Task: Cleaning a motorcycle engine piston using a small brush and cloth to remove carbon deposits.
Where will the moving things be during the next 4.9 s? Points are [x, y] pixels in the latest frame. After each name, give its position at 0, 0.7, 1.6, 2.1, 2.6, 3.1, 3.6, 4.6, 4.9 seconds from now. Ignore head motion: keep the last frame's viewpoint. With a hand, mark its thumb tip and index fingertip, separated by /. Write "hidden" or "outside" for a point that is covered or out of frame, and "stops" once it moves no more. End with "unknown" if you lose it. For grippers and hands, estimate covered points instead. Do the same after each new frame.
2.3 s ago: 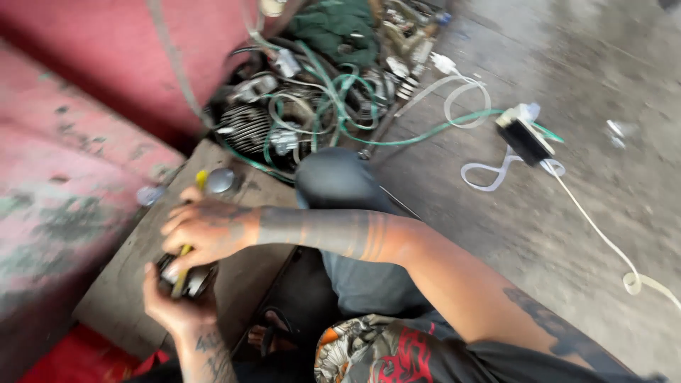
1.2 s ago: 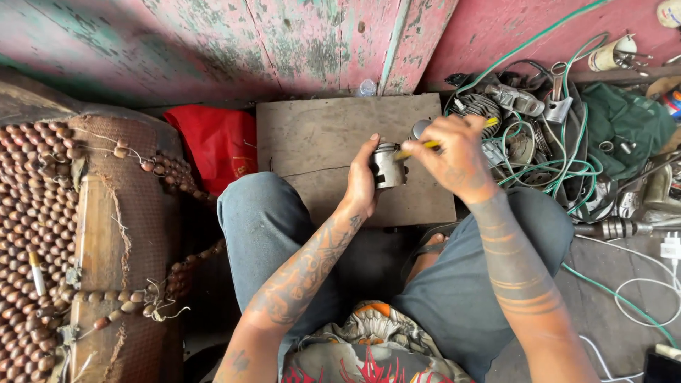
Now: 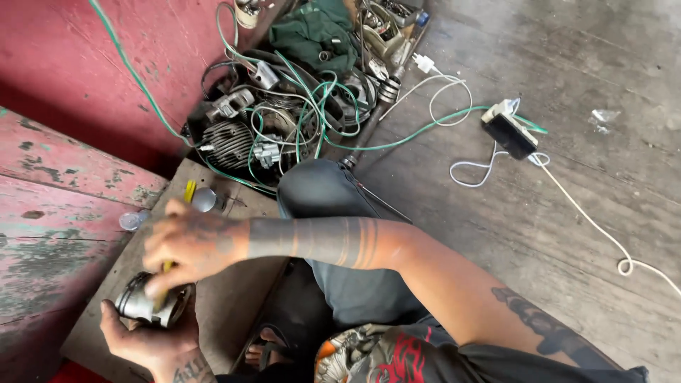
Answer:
silver engine piston: [152, 301] [154, 302] [161, 299] [163, 300] [171, 295] [180, 292] [185, 277] [201, 263] [197, 263]
small yellow-handled brush: [173, 247] [171, 238] [175, 228] [177, 263] [176, 252] [181, 246] [184, 263] [166, 228] [169, 221]
left hand: [104, 305]/[131, 275] [102, 305]/[129, 276] [108, 302]/[137, 277] [119, 298]/[150, 272] [124, 294]/[152, 269] [134, 292]/[158, 279] [127, 282]/[161, 272] [160, 263]/[183, 251] [158, 262]/[183, 251]
right hand: [154, 291]/[174, 268] [152, 287]/[171, 268] [154, 277]/[172, 258] [163, 301]/[181, 280] [159, 290]/[180, 270] [166, 295]/[174, 275] [177, 288]/[190, 274] [155, 271]/[170, 251] [157, 265]/[171, 245]

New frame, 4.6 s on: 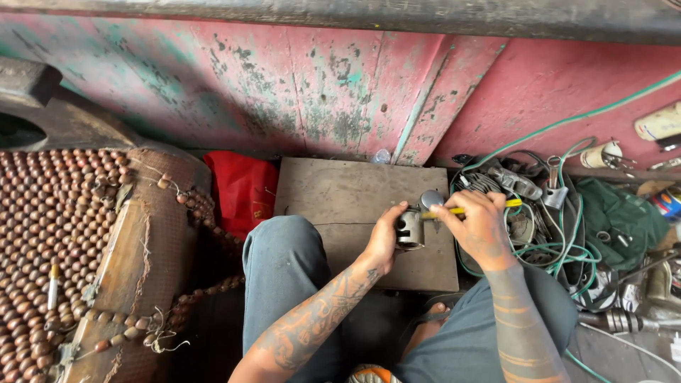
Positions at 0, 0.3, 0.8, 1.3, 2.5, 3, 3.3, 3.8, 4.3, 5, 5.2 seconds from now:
small yellow-handled brush: [466, 210] [471, 208] [457, 219] [463, 215] [458, 212] [475, 206] [474, 211] [473, 208] [457, 218] [478, 208] [455, 218]

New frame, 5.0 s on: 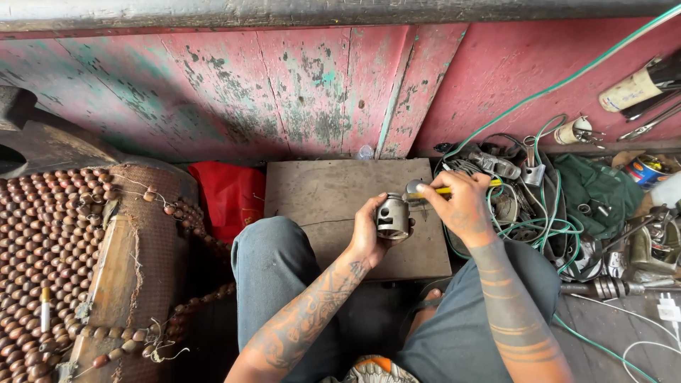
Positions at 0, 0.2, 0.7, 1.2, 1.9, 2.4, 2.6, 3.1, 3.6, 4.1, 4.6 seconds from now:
small yellow-handled brush: [452, 189] [432, 201] [435, 198] [450, 189] [442, 196] [451, 186] [434, 199] [439, 196] [447, 192] [454, 188] [439, 195]
right hand: [411, 192]/[429, 198] [403, 205]/[418, 208] [402, 202]/[418, 202] [410, 198]/[427, 198] [407, 201]/[425, 203] [410, 194]/[427, 200] [403, 200]/[421, 204] [406, 196]/[424, 201] [412, 192]/[428, 199] [415, 191]/[430, 199] [408, 199]/[424, 203]

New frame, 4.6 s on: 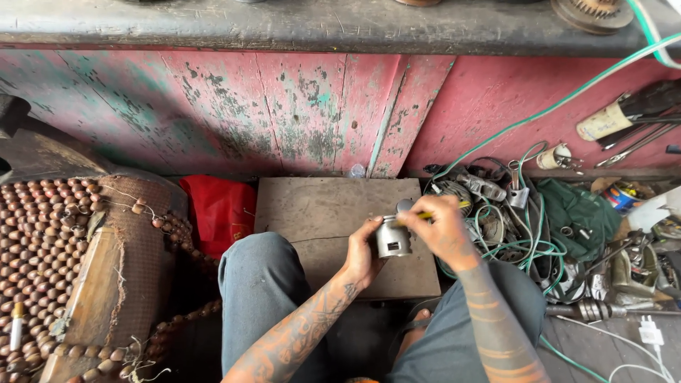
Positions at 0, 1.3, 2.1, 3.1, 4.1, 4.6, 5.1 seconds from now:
small yellow-handled brush: [428, 214] [429, 219] [423, 222] [424, 222] [443, 215] stops

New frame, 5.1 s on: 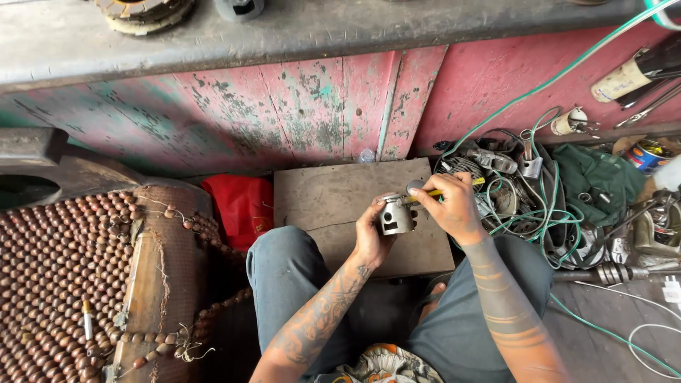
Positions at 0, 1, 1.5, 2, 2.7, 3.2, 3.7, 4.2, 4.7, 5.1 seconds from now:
silver engine piston: [396, 215] [393, 205] [394, 217] [388, 220] [374, 233] stops
small yellow-handled brush: [441, 191] [431, 190] [423, 194] [431, 205] [414, 211] [413, 211] [405, 215] [401, 216] [403, 217] [414, 210]
left hand: [383, 200]/[395, 192] [389, 190]/[393, 188] [389, 196]/[390, 198] [387, 202]/[376, 204] [365, 215]/[371, 215] [363, 213]/[372, 216] stops
right hand: [405, 194]/[422, 201] [404, 189]/[421, 194] [394, 191]/[409, 199] [402, 201]/[417, 207] [388, 210]/[401, 215] [387, 209]/[399, 215] [380, 215]/[393, 219] [377, 217]/[393, 222] [377, 216]/[391, 224] [388, 206]/[401, 213]

